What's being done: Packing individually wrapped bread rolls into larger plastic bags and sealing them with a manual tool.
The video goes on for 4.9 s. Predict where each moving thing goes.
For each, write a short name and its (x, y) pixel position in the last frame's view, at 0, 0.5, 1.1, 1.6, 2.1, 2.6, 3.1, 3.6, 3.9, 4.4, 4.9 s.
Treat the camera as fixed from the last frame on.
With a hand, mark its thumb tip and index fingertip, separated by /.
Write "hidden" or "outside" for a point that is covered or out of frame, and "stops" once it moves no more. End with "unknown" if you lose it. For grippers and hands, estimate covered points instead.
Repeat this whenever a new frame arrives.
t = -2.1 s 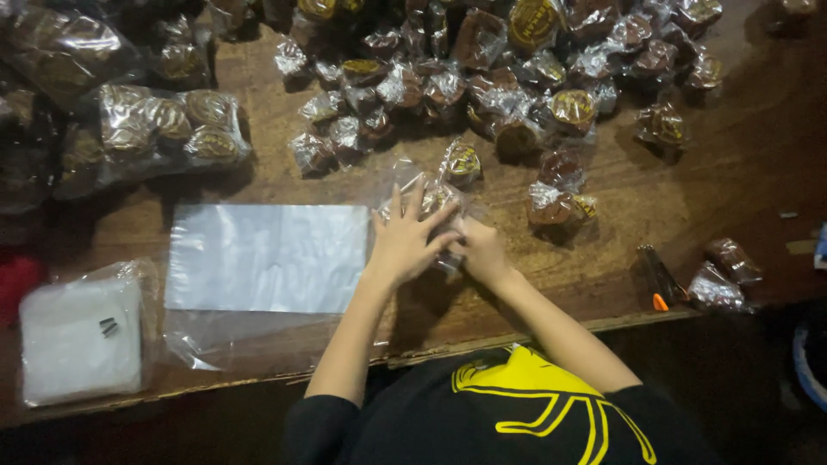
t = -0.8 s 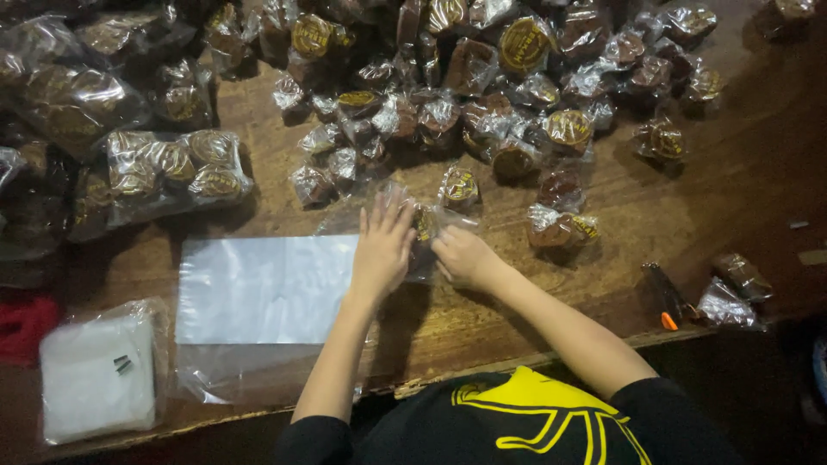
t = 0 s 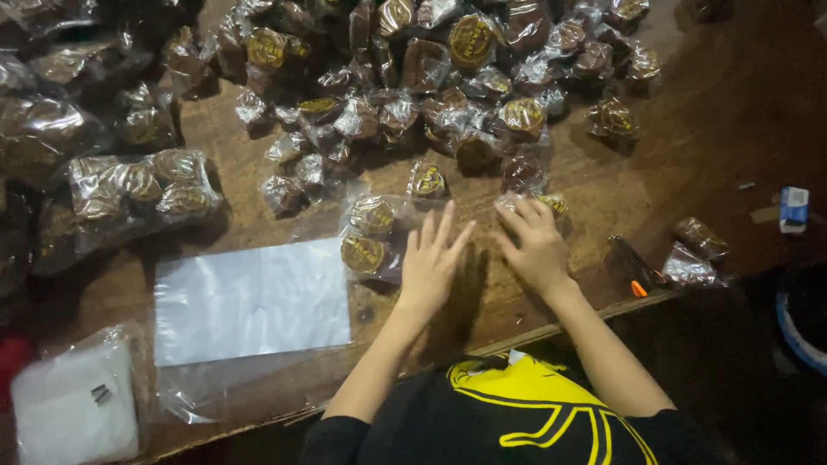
clear plastic bag: (388, 239) (389, 243) (384, 245) (382, 250) (416, 271) (432, 270) (433, 264) (434, 254) (415, 247) stops
wrapped brown roll: (517, 212) (547, 157) (482, 216) (451, 271) (400, 251) (401, 243) (399, 239) stops
wrapped roll with yellow label: (522, 116) (522, 116) (522, 116) (522, 116) (522, 116) (522, 116) (522, 116) (522, 116) (522, 116) (527, 125) (482, 127)
left hand: (459, 260)/(471, 225) (421, 293)/(426, 264) (416, 284)/(425, 286) (425, 288)/(430, 265) (486, 374)/(522, 337) (408, 226)/(411, 197) (402, 226)/(409, 199) (424, 241)/(400, 194) (528, 351)/(537, 283) (498, 316)/(490, 322) (462, 310)/(464, 310)
right hand: (493, 235)/(497, 206) (554, 148)/(561, 150) (481, 250)/(458, 216) (451, 271)/(445, 244) (414, 248)/(419, 242) (406, 253)/(405, 228) (417, 255)/(425, 262) (580, 218)/(569, 192) (525, 108)/(538, 108) (515, 127)/(541, 129) (474, 132)/(484, 118)

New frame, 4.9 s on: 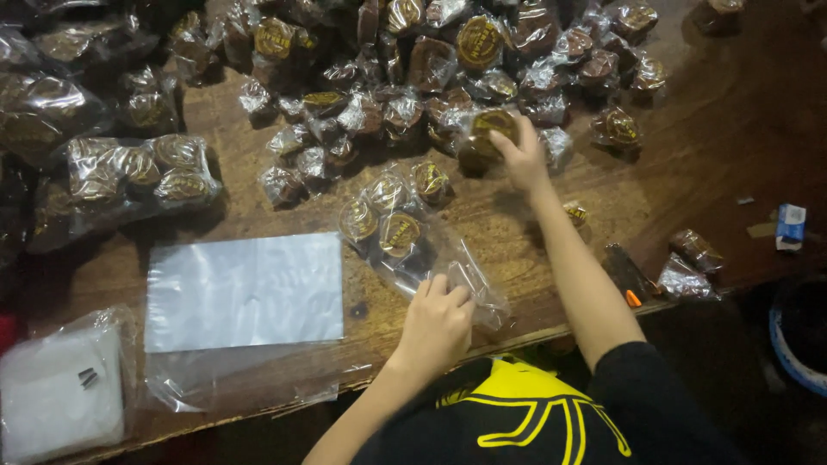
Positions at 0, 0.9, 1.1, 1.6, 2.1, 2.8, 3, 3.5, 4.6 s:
clear plastic bag: (420, 252) (410, 250) (408, 250) (417, 250) (430, 248) (428, 240) (428, 239) (438, 243) (438, 246)
wrapped roll with yellow label: (494, 130) (480, 204) (486, 229) (468, 240) (453, 249) (454, 240) (451, 232) hidden (442, 230)
left hand: (463, 312)/(465, 312) (460, 305)/(473, 290) (449, 308)/(468, 281) (483, 339)/(498, 309) (506, 330)/(506, 320) (476, 301)/(462, 243) (479, 299)/(463, 240) (452, 253)/(462, 226) (529, 310)/(548, 285)
right hand: (484, 135)/(495, 121) (476, 231)/(466, 195) (479, 240)/(469, 200) (503, 294)/(482, 294) (458, 256)/(472, 237) (473, 279)/(478, 236) (472, 268)/(477, 240) (476, 269)/(475, 236) (678, 237)/(698, 229)

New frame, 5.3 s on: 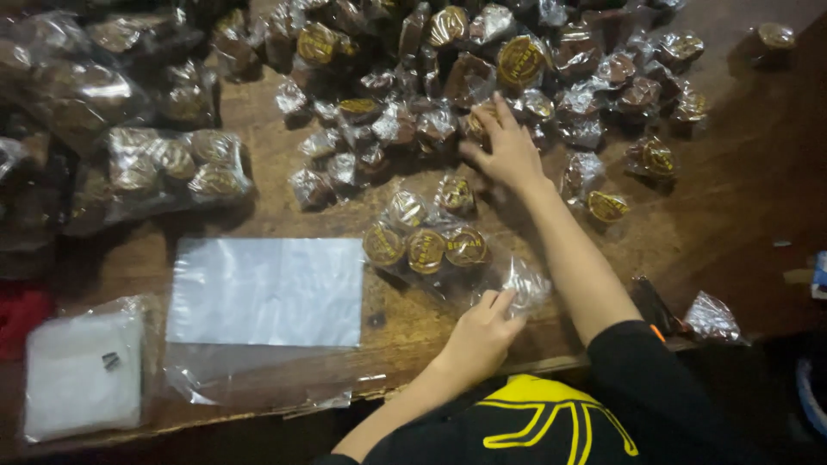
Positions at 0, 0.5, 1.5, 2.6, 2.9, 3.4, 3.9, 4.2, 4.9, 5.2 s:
clear plastic bag: (452, 256) (452, 260) (447, 267) (434, 268) (438, 271) (434, 265) (433, 257) (430, 256) (417, 255) (444, 304)
wrapped brown roll: (481, 125) (480, 134) (479, 150) stops
wrapped brown roll: (474, 157) (467, 164) (494, 306) (442, 295) (427, 291) (420, 286) (414, 283) (413, 280) hidden hidden
left hand: (498, 330)/(514, 322) (513, 323)/(512, 329) (521, 332)/(539, 314) (491, 332)/(456, 272) (501, 362)/(455, 281) (502, 360)/(456, 283) (494, 357)/(452, 282) (476, 337)/(449, 278) (425, 275)/(387, 226) (438, 334)/(427, 263)
right hand: (456, 144)/(471, 107) (465, 188)/(473, 147) (530, 294)/(527, 281) (461, 329)/(471, 317) (468, 331)/(468, 316) (455, 319)/(454, 303) (475, 285)/(476, 281) (469, 304)/(471, 282) (456, 305)/(428, 309) (484, 317)/(490, 225)

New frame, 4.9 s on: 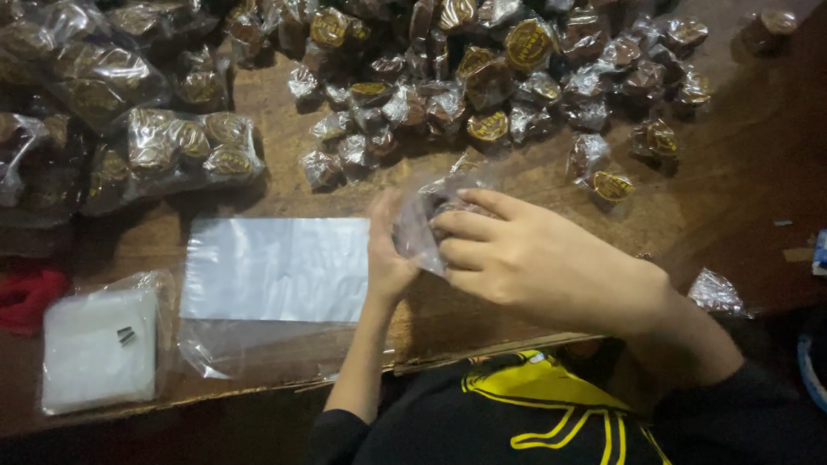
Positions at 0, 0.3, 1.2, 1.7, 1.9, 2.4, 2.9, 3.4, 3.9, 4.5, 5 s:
clear plastic bag: (433, 226) (457, 278) (449, 244) (430, 257) (443, 254) (442, 267) (465, 244) (461, 256) (466, 260) (465, 260) (473, 240)
left hand: (438, 249)/(401, 203) (452, 306)/(440, 239) (427, 230)/(420, 230) (418, 180)/(415, 183) (463, 189)/(454, 183) (470, 283)/(452, 248) (457, 247)/(454, 245) (448, 257)/(467, 246) (462, 279)/(470, 269) (453, 247)/(450, 220) (455, 263)/(450, 257)
right hand: (474, 268)/(447, 272) (496, 289)/(502, 199) (484, 205)/(473, 197) (440, 249)/(440, 247) (440, 260)/(442, 246) (452, 250)/(465, 251) (490, 235)/(495, 215) (482, 263)/(471, 241) (487, 275)/(493, 276) (473, 279)/(471, 251) (528, 242)/(526, 220)

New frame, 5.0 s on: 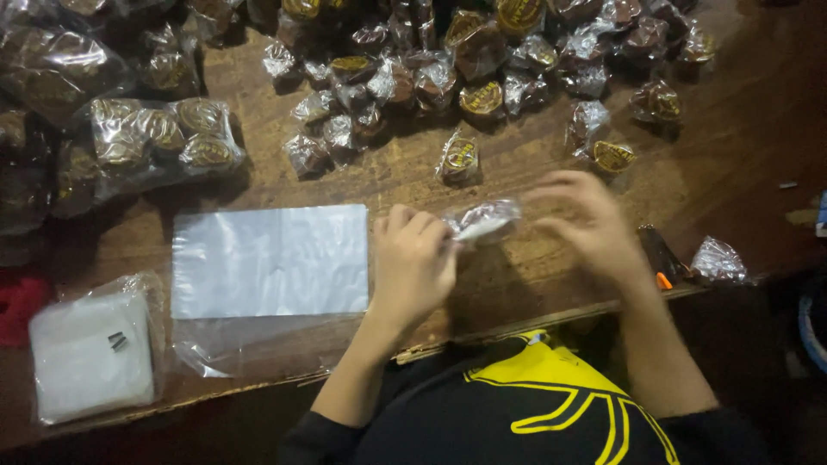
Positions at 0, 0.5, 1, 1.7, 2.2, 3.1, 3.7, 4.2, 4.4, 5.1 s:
black and orange stapler: (659, 258) (649, 232) (516, 253) (523, 223) (552, 239) (655, 264) hidden hidden hidden (664, 238)
clear plastic bag: hidden hidden hidden hidden hidden (275, 267) (316, 255) (341, 242) (342, 243) (354, 244)
large wrapped roll with yellow label: (519, 12) (519, 12) (519, 12) (519, 12) (519, 12) (519, 12) (519, 12) (524, 14) outside (489, 111)
left hand: (454, 248)/(449, 243) (453, 243)/(446, 249) (470, 263)/(461, 256) (463, 274)/(454, 277) (478, 277)/(443, 247) (380, 244)/(329, 207) (418, 289)/(401, 261) (400, 290)/(401, 273) (403, 296)/(397, 282) (419, 283)/(412, 281)
right hand: (530, 222)/(526, 199) (642, 227)/(645, 217) (485, 246)/(496, 242) (512, 226)/(494, 228) (589, 226)/(546, 231) (684, 242)/(666, 236) (621, 147)/(638, 131) (516, 43)/(532, 9) (518, 21)/(529, 4) (471, 138)/(470, 117)

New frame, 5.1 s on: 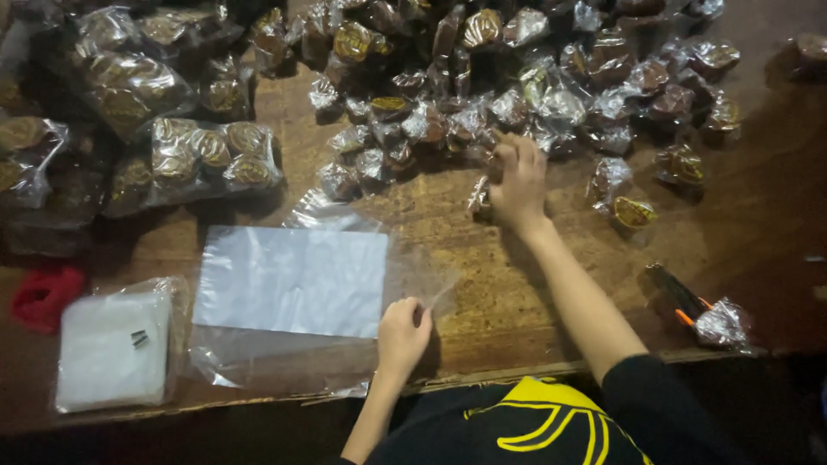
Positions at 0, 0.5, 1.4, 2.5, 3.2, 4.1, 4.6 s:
clear plastic bag: (368, 269) (377, 265) (437, 286) (469, 250) (452, 246) (451, 247) (469, 247)
large wrapped roll with yellow label: (510, 158) (544, 180) (487, 304) hidden hidden hidden (451, 262)
small wrapped roll with yellow label: (483, 198) (532, 173) (536, 169) (536, 169) (497, 156) (539, 192) (539, 192)
wrapped brown roll: hidden hidden (464, 132) (464, 132) (464, 132) (421, 130) (581, 254)
left hand: (427, 313)/(420, 311) (428, 324)/(434, 321) (467, 316)/(474, 290) (497, 321)/(463, 251) (497, 301)/(462, 245) (495, 297)/(464, 243) (497, 338)/(498, 337)
right hand: (491, 180)/(492, 161) (526, 204)/(527, 177) (485, 285)/(473, 284) (484, 358)/(482, 350) (500, 180)/(504, 149) (413, 166)/(417, 132) (567, 267)/(577, 236)

